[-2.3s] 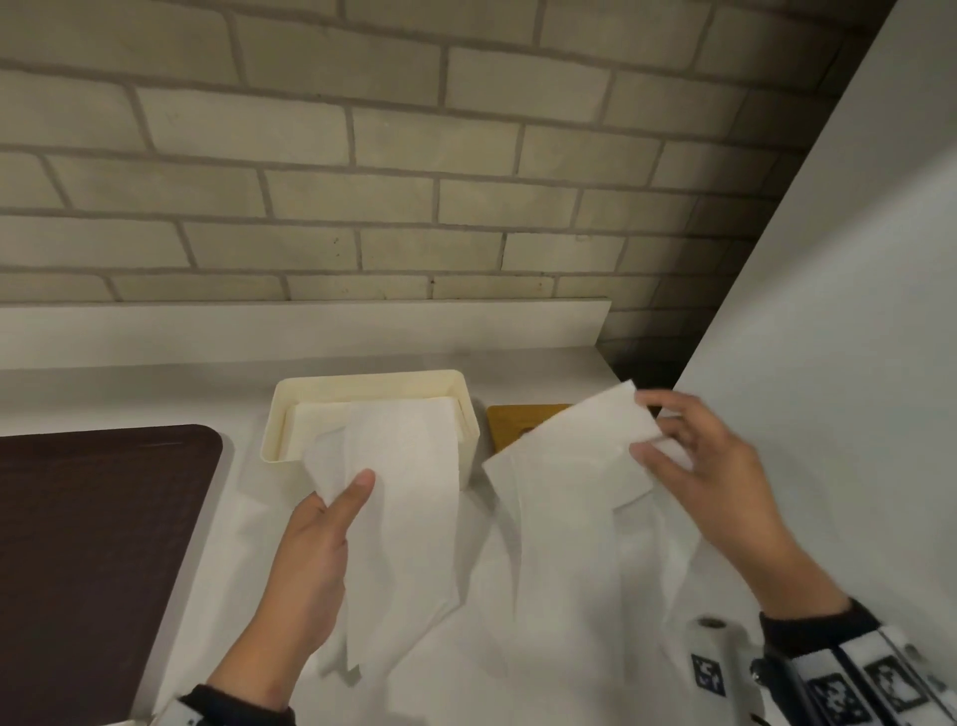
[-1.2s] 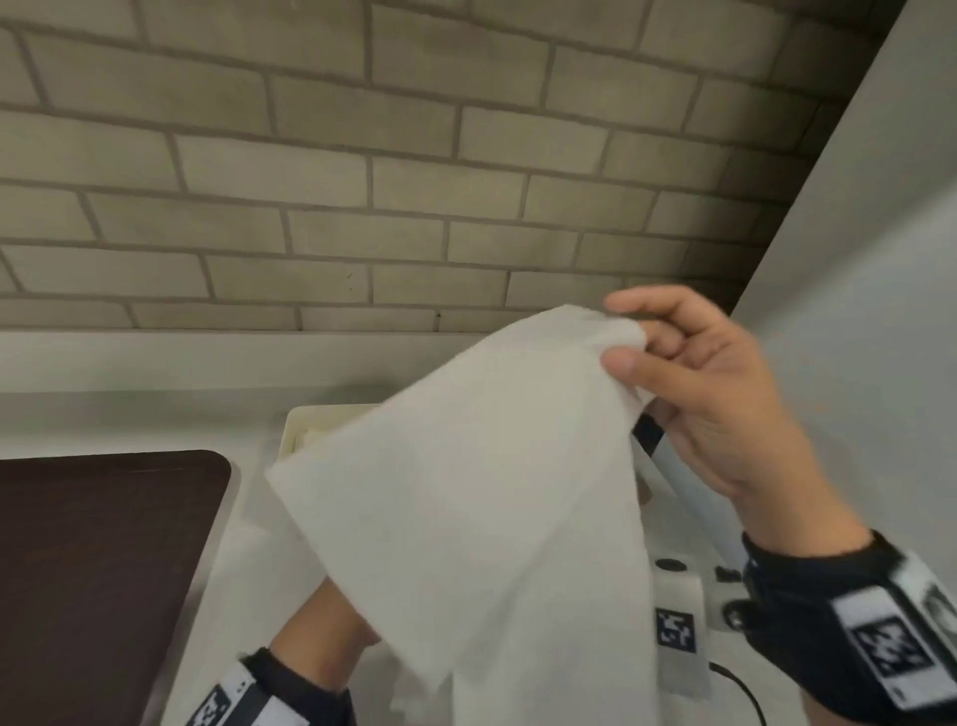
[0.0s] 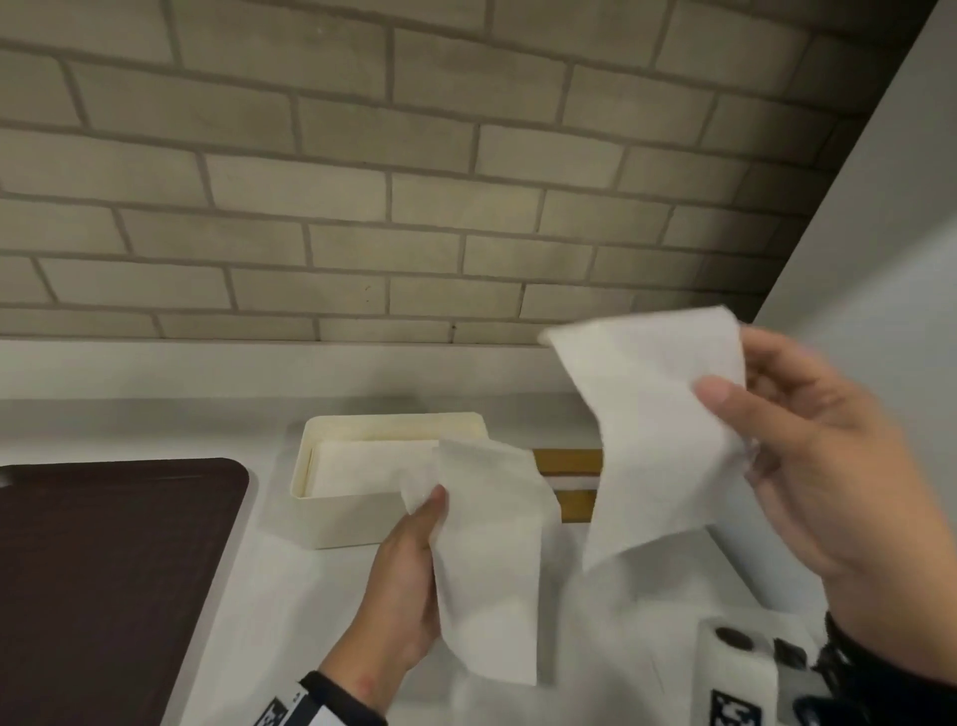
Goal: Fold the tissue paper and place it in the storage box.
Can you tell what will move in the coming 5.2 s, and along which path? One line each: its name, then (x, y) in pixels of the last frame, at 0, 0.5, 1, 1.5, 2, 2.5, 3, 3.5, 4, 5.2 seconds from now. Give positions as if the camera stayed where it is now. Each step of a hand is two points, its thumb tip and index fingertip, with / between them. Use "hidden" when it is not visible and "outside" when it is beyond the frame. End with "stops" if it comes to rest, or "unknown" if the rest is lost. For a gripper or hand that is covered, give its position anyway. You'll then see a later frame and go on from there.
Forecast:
stack of white tissues: (487, 554) (500, 548) (515, 552) (528, 550) (524, 547) (543, 556) (554, 549) (550, 538) (520, 555) (540, 535)
white tissue sheet: (658, 427) (535, 541) (564, 530) hidden hidden hidden hidden hidden hidden hidden
left hand: (448, 485)/(477, 484) (480, 495)/(519, 502) (474, 493)/(523, 503) (482, 493)/(519, 495) (469, 498)/(490, 478) (485, 496)/(517, 491) (481, 469)/(513, 448) (486, 453)/(495, 488) (466, 473)/(498, 479) (481, 455)/(481, 400)
right hand: (732, 397)/(702, 339) (554, 504)/(566, 499) (574, 494)/(574, 472) (556, 505)/(565, 490) (558, 493)/(560, 476) (594, 469)/(592, 448) (585, 462)/(586, 445) (601, 459)/(596, 444) (562, 502)/(545, 489) (570, 439)/(573, 437)

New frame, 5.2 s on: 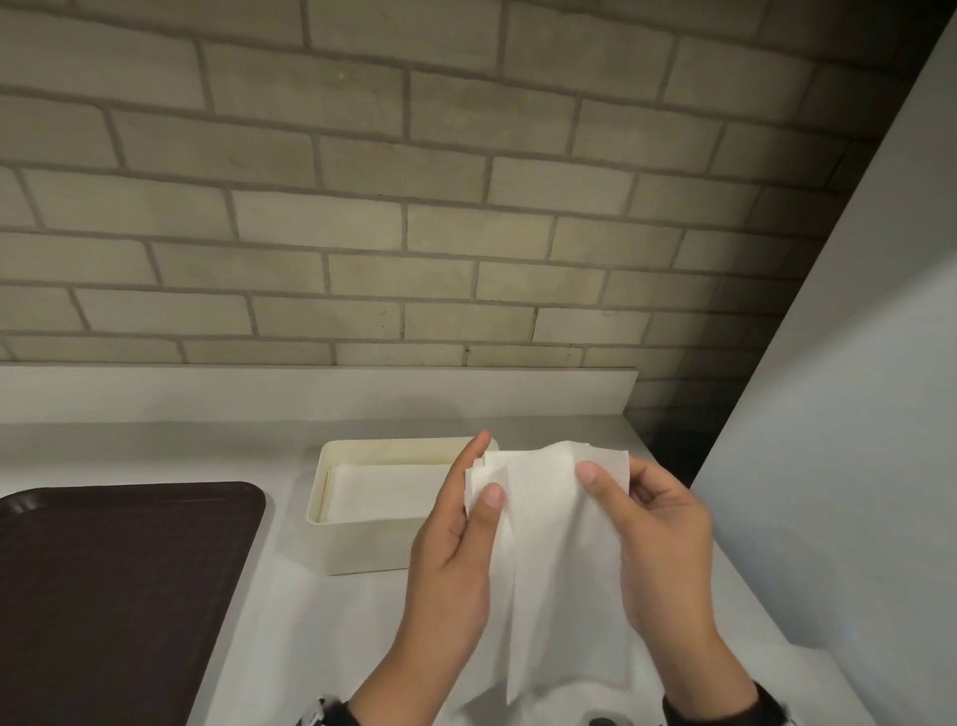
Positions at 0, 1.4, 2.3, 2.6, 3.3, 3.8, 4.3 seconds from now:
stack of white tissues: (556, 569) (519, 567) (457, 510) (428, 436) (419, 445) (474, 475) (474, 475)
stack of white tissues: hidden hidden hidden hidden (751, 673) (765, 703) outside
left hand: (497, 485)/(496, 430) (511, 518)/(505, 493) (428, 485)/(439, 475) (368, 466)/(340, 438) (415, 493)/(420, 484) (438, 489)/(436, 460) (527, 561)/(533, 526)
right hand: (585, 468)/(588, 466) (553, 496)/(535, 478) (485, 567)/(488, 527) (500, 440)/(513, 408) (437, 482)/(433, 473) (634, 552)/(619, 543) (753, 697)/(730, 648)

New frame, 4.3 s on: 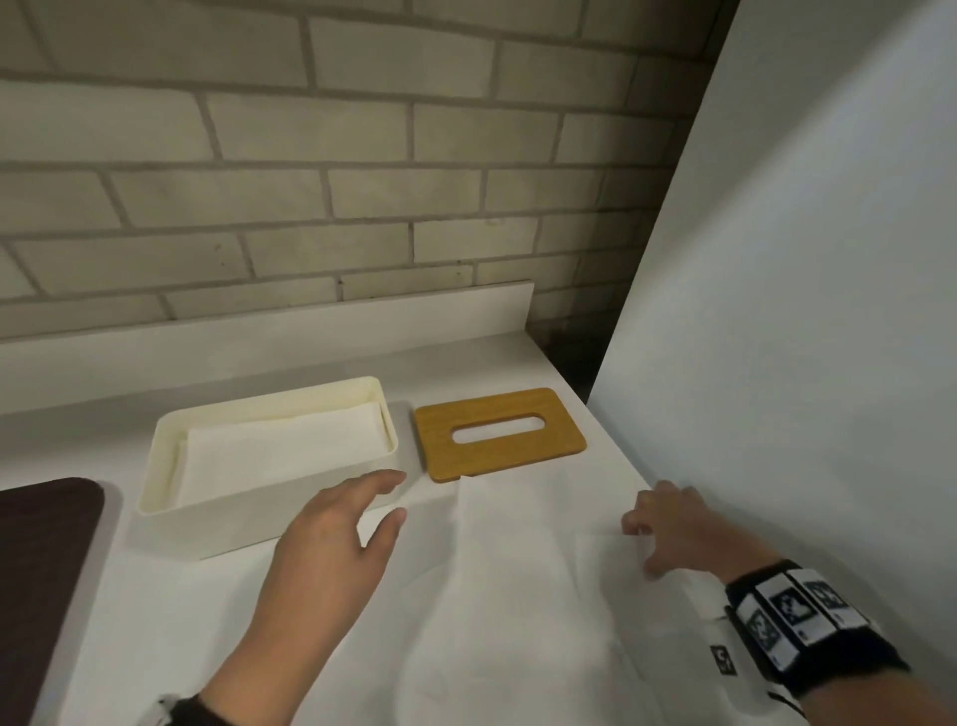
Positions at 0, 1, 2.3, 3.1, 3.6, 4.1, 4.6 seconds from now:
stack of white tissues: (658, 606) (266, 571) (296, 600) (193, 587) (274, 575) (302, 563) (274, 573)
white tissue sheet: hidden hidden hidden (506, 606) (517, 553) (482, 512) (401, 514)
left hand: (402, 506)/(407, 467) (274, 508)/(300, 490) (307, 501)/(348, 486) (206, 513)/(217, 514) (284, 491)/(309, 476) (306, 477)/(329, 463) (327, 456)/(374, 448)
right hand: (641, 573)/(622, 535) (490, 498)/(538, 450) (327, 475)/(339, 461) (519, 568)/(521, 547) (533, 481)/(528, 473) (513, 461)/(502, 433) (417, 407)/(405, 417)

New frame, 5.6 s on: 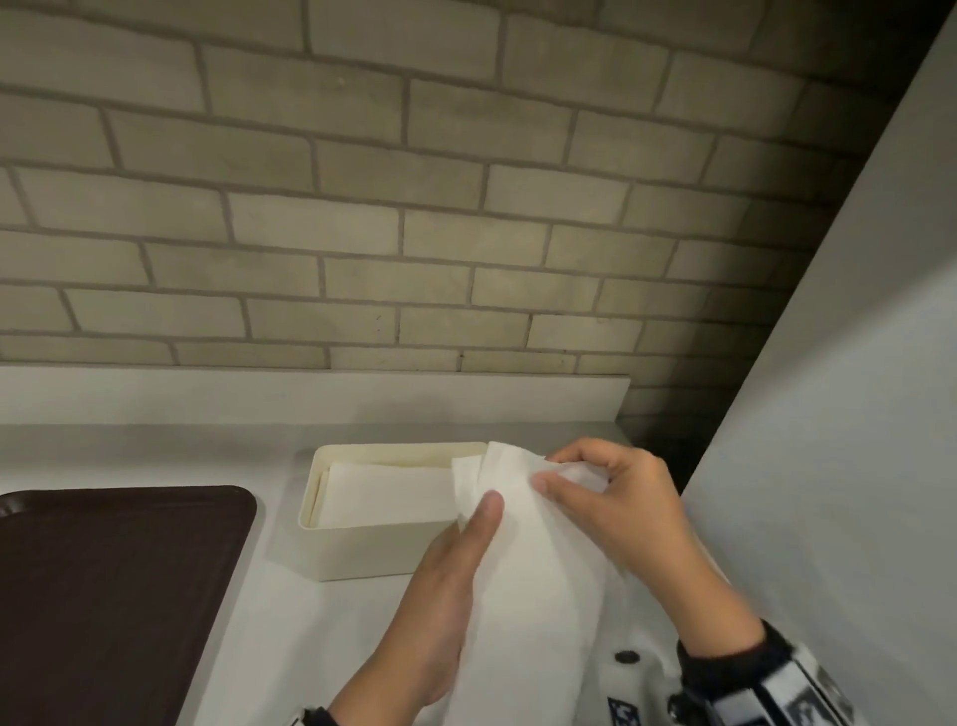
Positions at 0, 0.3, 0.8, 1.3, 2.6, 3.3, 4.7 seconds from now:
stack of white tissues: (531, 584) (518, 567) (522, 513) (505, 546) (405, 453) (410, 477) (406, 503)
left hand: (505, 502)/(543, 504) (507, 506)/(524, 495) (486, 517)/(484, 488) (492, 525)/(486, 503) (341, 438)/(320, 416) (396, 510)/(408, 487) (427, 616)/(392, 558)
right hand: (530, 476)/(538, 474) (595, 476)/(550, 462) (551, 513)/(544, 484) (526, 519)/(520, 493) (466, 444)/(482, 421) (405, 517)/(395, 507) (477, 602)/(466, 582)

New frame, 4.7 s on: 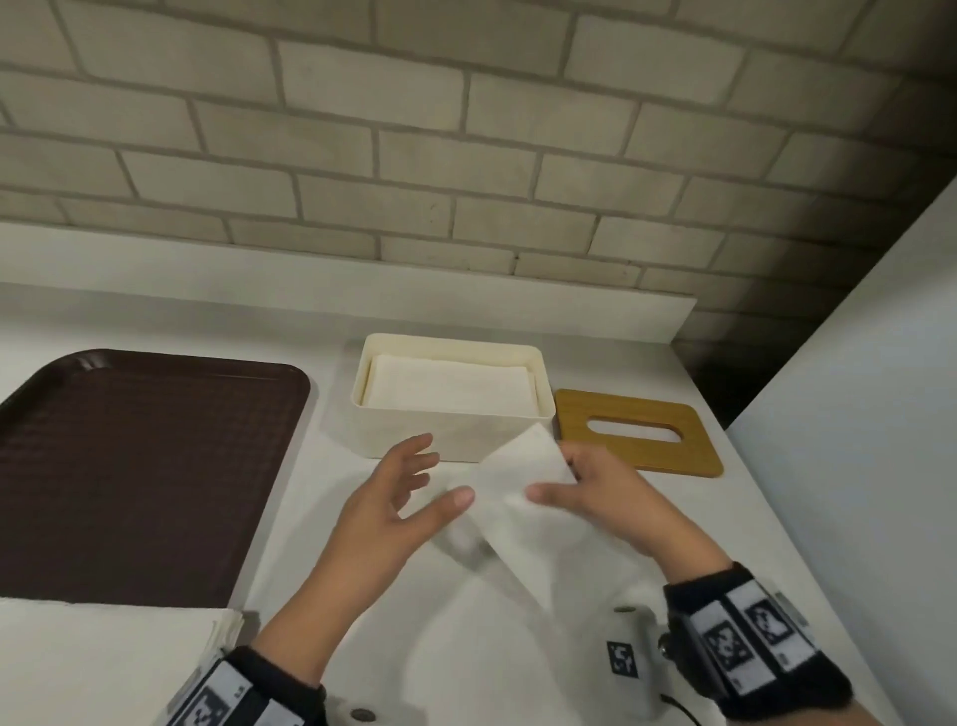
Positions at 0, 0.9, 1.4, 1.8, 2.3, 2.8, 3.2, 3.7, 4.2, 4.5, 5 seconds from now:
stack of white tissues: (535, 516) (475, 376) (386, 458) (390, 479) (394, 507) (471, 538) (474, 478) (369, 451) (358, 448) (450, 472) (484, 469)
white tissue sheet: hidden hidden hidden hidden (578, 673) (550, 555) (478, 479) hidden hidden hidden hidden
white tissue sheet: hidden hidden hidden hidden hidden hidden hidden (461, 667) (541, 480) (485, 471) hidden
left hand: (478, 491)/(443, 438) (448, 383)/(455, 358) unknown
right hand: (523, 489)/(514, 470) (493, 387)/(491, 358) (414, 525)/(421, 513) (454, 607)/(464, 579) (595, 607)/(582, 559) (548, 472)/(564, 451) (501, 412)/(518, 390) (463, 623)/(463, 537) (594, 454)/(558, 409) (495, 454)/(519, 412) (513, 425)/(535, 392)

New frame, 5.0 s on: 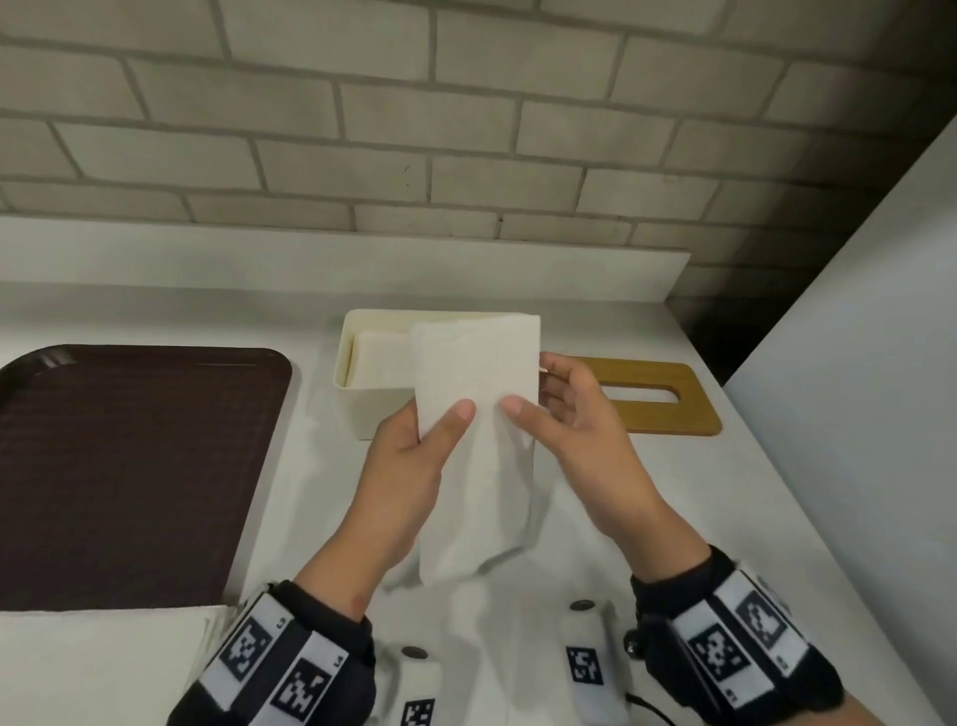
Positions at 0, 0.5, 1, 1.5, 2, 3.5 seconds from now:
stack of white tissues: (476, 446) (485, 418) (451, 390) (441, 355) stops
left hand: (467, 397)/(482, 372) (466, 410)/(454, 371) (414, 354)/(414, 329) (381, 355)/(371, 313) (359, 342)/(353, 309) (351, 346)/(361, 325)
right hand: (504, 399)/(526, 361) (512, 411)/(505, 385) (502, 438)/(510, 395) (493, 333)/(499, 294) (470, 337)/(472, 296) (515, 359)/(509, 290)

